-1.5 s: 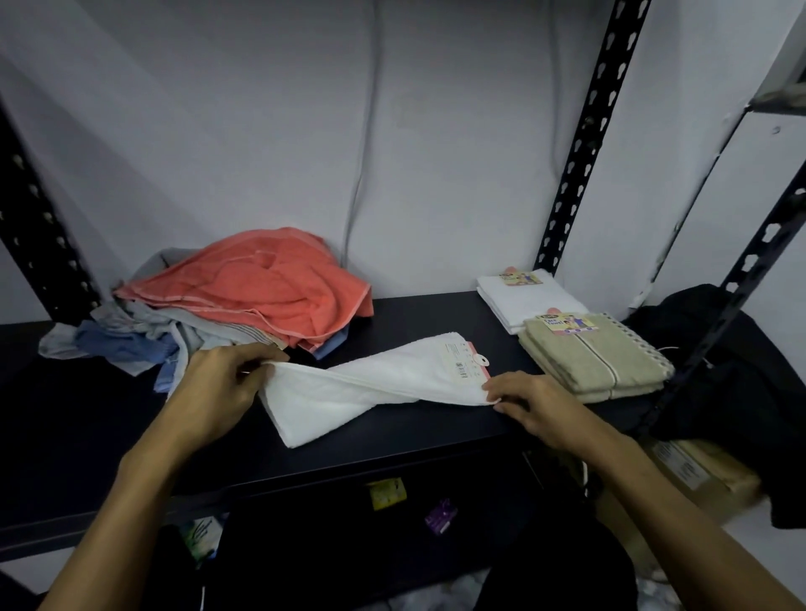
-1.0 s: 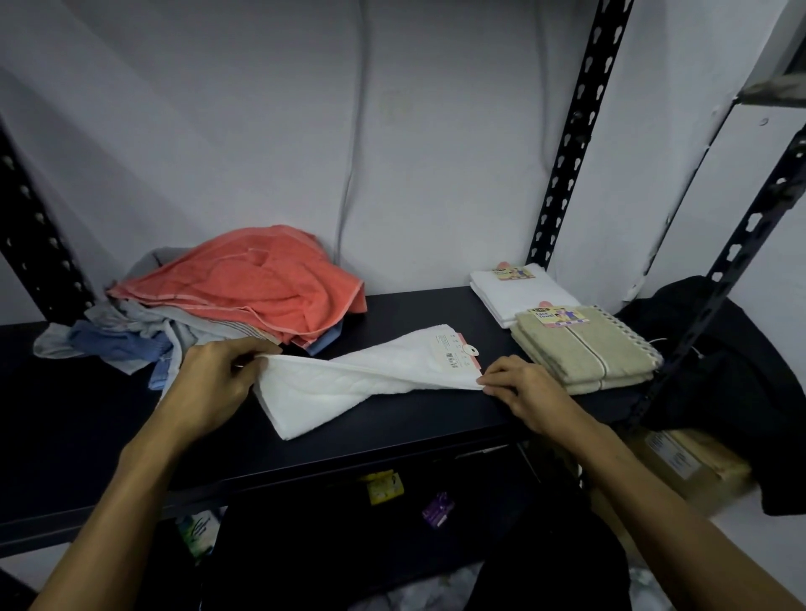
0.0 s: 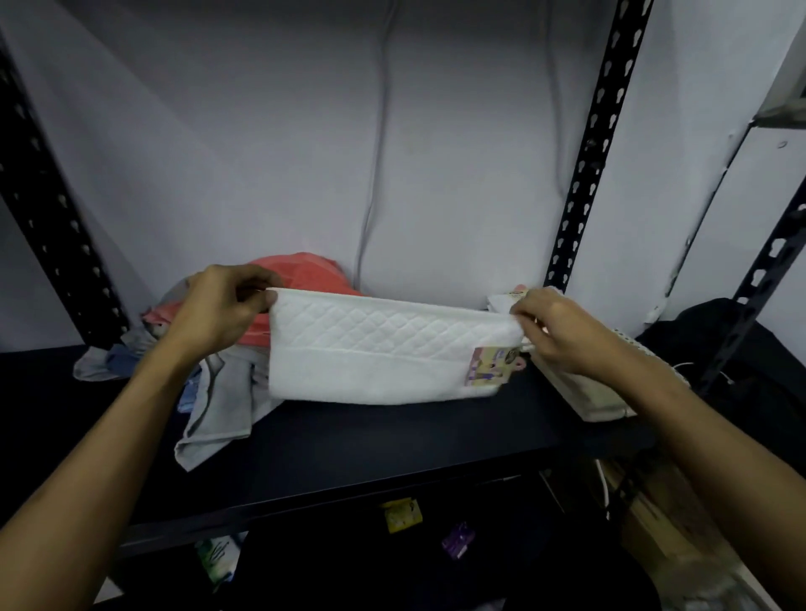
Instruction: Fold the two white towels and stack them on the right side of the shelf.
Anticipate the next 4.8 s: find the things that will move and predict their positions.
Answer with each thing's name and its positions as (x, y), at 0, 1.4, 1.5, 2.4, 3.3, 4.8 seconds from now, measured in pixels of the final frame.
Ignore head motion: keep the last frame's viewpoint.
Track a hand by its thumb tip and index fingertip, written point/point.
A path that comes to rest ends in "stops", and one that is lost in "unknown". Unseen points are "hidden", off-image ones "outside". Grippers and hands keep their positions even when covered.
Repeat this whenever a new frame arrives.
white face towel: (393, 349) (425, 353) (431, 353) (419, 385) (406, 399) (406, 413)
left hand: (270, 295)/(282, 284) (371, 395)/(388, 383) (376, 400)/(394, 387) (427, 468)/(441, 461) (371, 420)/(378, 408) (392, 447)/(378, 444)
right hand: (520, 318)/(515, 323) (489, 302)/(493, 299) (493, 300)/(496, 299) (497, 328)/(492, 326) (485, 414)/(484, 407) (491, 405)/(496, 412)

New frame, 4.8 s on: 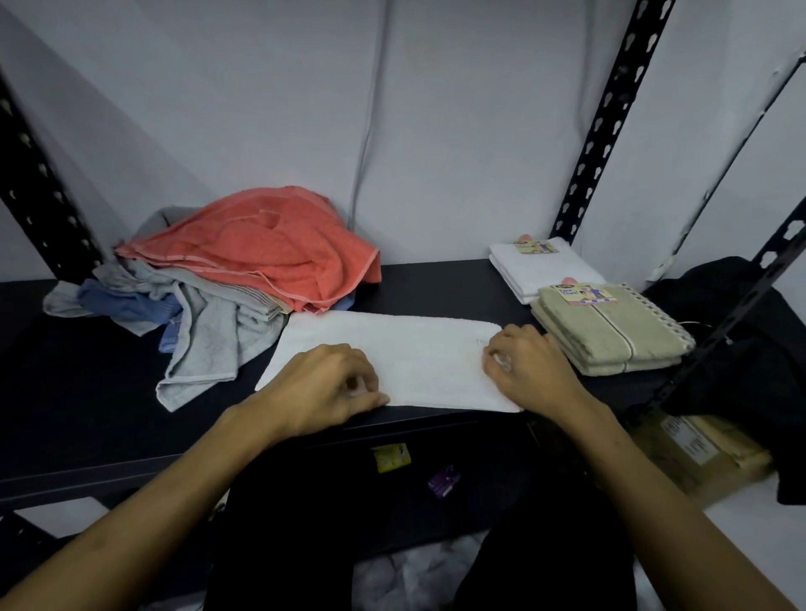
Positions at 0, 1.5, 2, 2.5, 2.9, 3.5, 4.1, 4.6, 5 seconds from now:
white face towel: (401, 360) (404, 368) (415, 352) (424, 366) (421, 367) (428, 367) (452, 367) (462, 369) (480, 342)
left hand: (385, 394)/(370, 390) (409, 345)/(399, 312) (354, 378)/(349, 346) (376, 418)/(377, 378) (413, 453)/(415, 437) (435, 433)/(437, 408) (410, 354)/(409, 343) (406, 318)/(424, 315) (426, 268)/(427, 265)
right hand: (489, 356)/(493, 363) (472, 347)/(477, 320) (470, 304)/(485, 280) (427, 465)/(423, 423) (433, 450)/(434, 444) (449, 426)/(445, 403) (503, 359)/(506, 350) (542, 337)/(542, 331) (559, 285)/(559, 285)

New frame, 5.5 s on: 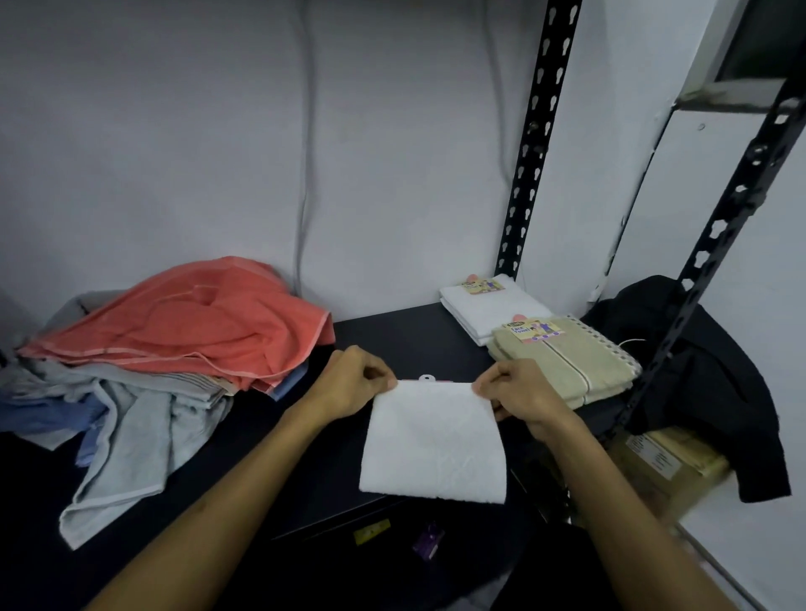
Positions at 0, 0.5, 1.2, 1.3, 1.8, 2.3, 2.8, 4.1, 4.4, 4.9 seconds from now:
white face towel: (433, 440) (433, 429) (409, 401) (409, 404) (394, 400) (394, 400) (394, 400) (402, 386) (389, 389) (399, 392)
left hand: (392, 382)/(395, 383) (391, 373)/(392, 381) (380, 367)/(387, 361) (386, 376)/(387, 360) (367, 385)/(368, 355) (365, 385)/(365, 354) (392, 392)/(380, 355) (394, 323)/(393, 309) (416, 311)/(409, 307) (349, 353)/(346, 356)
right hand: (479, 391)/(481, 393) (480, 380)/(477, 384) (424, 356)/(420, 360) (423, 356)/(422, 357) (379, 387)/(380, 364) (445, 388)/(451, 364) (428, 381)/(431, 355) (462, 363)/(463, 360) (412, 328)/(407, 312) (427, 349)/(435, 340)

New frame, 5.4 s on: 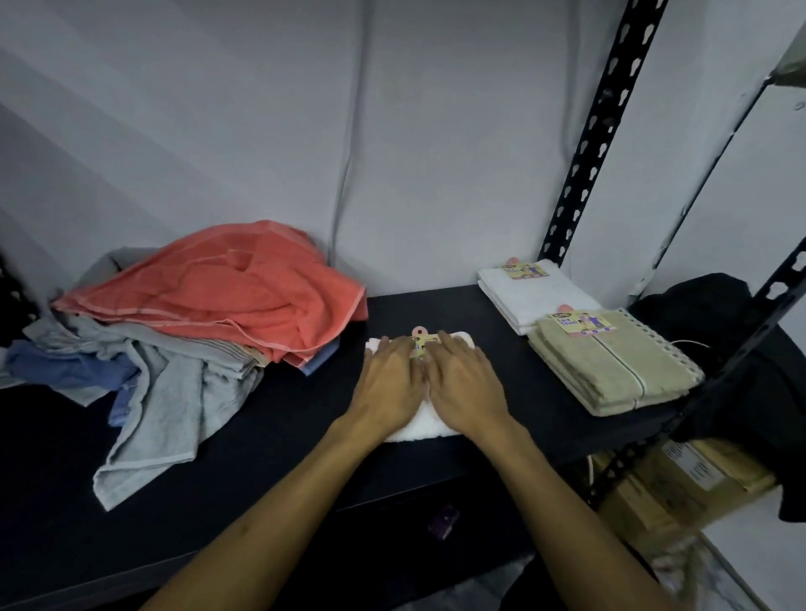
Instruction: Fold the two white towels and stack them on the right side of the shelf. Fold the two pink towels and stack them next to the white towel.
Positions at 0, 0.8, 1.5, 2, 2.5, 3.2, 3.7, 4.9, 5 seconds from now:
white face towel: (422, 387) (442, 445) (427, 502) (511, 382) (545, 280) (536, 289) (550, 284) stops
pink striped towel: (227, 287) (227, 287) (227, 287) (227, 287) (227, 287) (227, 287) (227, 287) (433, 339) (440, 361)
left hand: (410, 361)/(414, 346) (406, 399)/(393, 369) (391, 408)/(384, 415) (448, 323)/(440, 334) (498, 250)/(488, 251) (535, 286)/(518, 266) (441, 292)/(413, 258) (353, 339)/(350, 330) (376, 350)/(367, 359)
right hand: (430, 355)/(428, 339) (485, 428)/(501, 397) (468, 466)/(470, 459) (543, 329)/(546, 332) (562, 253)/(579, 257) (540, 281)/(540, 263) (477, 267)/(477, 253) (489, 286)/(489, 292) (482, 337)/(482, 341)

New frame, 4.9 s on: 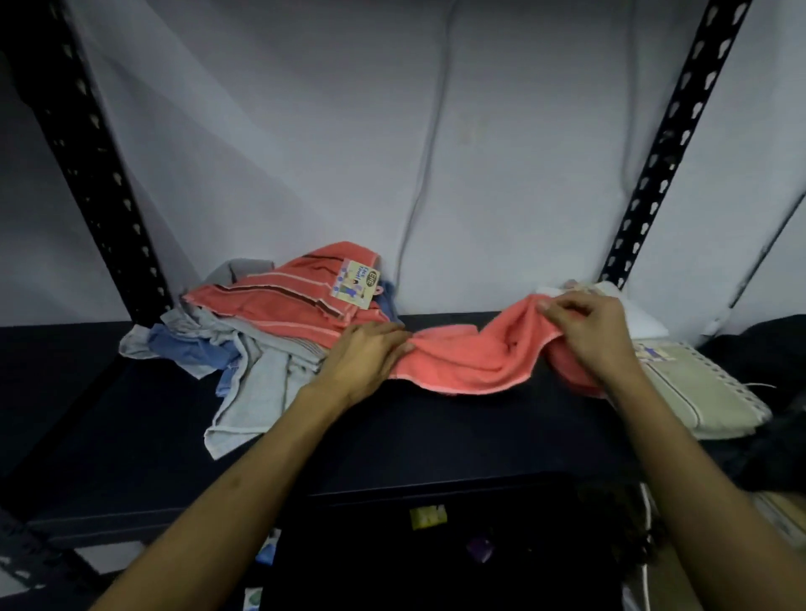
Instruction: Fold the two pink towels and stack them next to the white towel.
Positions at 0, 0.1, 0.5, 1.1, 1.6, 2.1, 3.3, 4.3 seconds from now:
pink striped towel: (485, 355) (490, 377) (466, 375) (381, 364) (383, 368) (409, 369) (435, 370) (448, 379)
pink striped towel with label: (296, 296) (296, 296) (303, 298) (245, 295) (237, 304) stops
left hand: (413, 343)/(410, 338) (432, 356)/(423, 365) (420, 333)/(414, 311) (340, 337)/(339, 313) (341, 337)/(343, 335) (331, 388)/(328, 393) (337, 287)/(341, 288) (420, 305)/(414, 306)
right hand: (539, 306)/(539, 312) (531, 353)/(531, 357) (519, 367)/(518, 358) (381, 353)/(394, 325) (428, 342)/(433, 318) (512, 376)/(513, 371) (561, 348)/(568, 348) (509, 363)/(519, 358)

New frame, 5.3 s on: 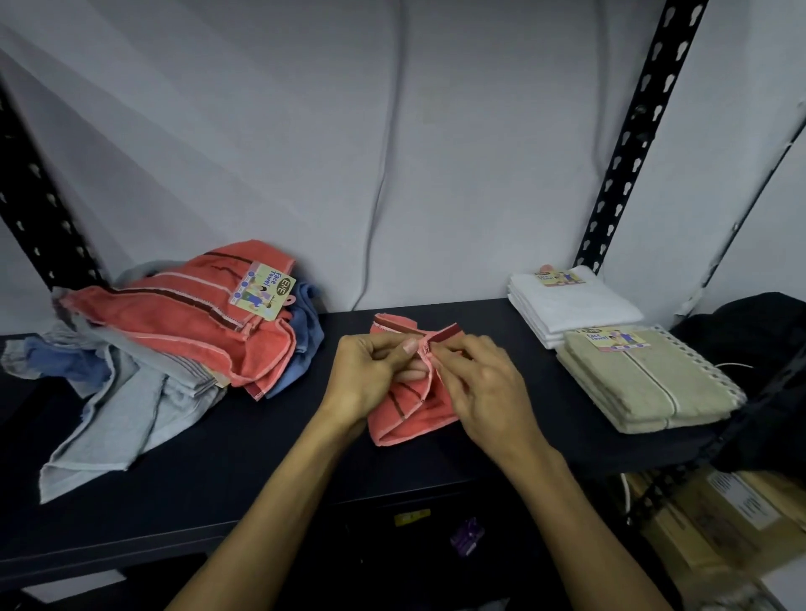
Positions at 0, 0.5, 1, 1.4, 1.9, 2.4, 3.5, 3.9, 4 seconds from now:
pink striped towel: (413, 388) (414, 371) (432, 335) (408, 327) (394, 310) (372, 321) (386, 292) (419, 270) (441, 237)
left hand: (416, 347)/(424, 343) (388, 309)/(395, 303) (355, 210)/(359, 206) (336, 204)/(342, 202) (321, 189)/(325, 187) (323, 196)/(326, 195) (340, 169)/(339, 170) (359, 149)/(356, 152) (372, 119)/(369, 121)
right hand: (440, 361)/(430, 349) (442, 375)/(442, 368) (509, 339)/(525, 340) (515, 340)/(515, 342) (526, 321)/(518, 298) (454, 368)/(457, 367) (463, 354)/(470, 356) (524, 269)/(518, 261) (556, 223)/(540, 228)

